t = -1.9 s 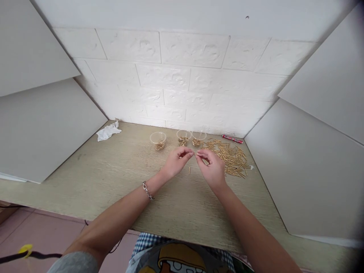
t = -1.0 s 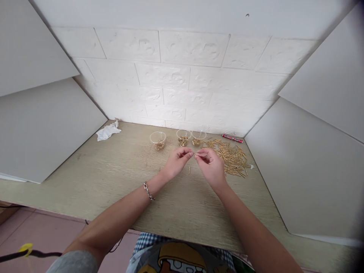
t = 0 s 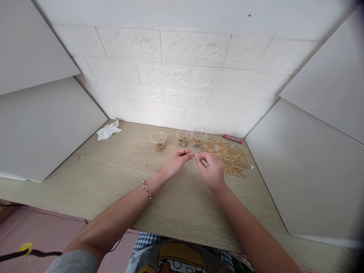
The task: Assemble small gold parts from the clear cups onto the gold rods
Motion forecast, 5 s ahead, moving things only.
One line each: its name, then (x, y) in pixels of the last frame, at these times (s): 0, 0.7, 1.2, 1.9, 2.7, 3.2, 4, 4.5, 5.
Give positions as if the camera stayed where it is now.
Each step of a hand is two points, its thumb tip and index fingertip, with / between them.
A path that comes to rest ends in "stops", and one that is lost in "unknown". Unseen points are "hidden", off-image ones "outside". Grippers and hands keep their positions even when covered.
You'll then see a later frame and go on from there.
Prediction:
right hand: (198, 158)/(197, 161) (198, 157)/(199, 162) (197, 158)/(205, 160) (197, 159)/(203, 159) (199, 155)/(200, 150) (199, 156)/(199, 151) (199, 157)/(198, 154) (200, 158)/(197, 159) (199, 158)/(195, 157)

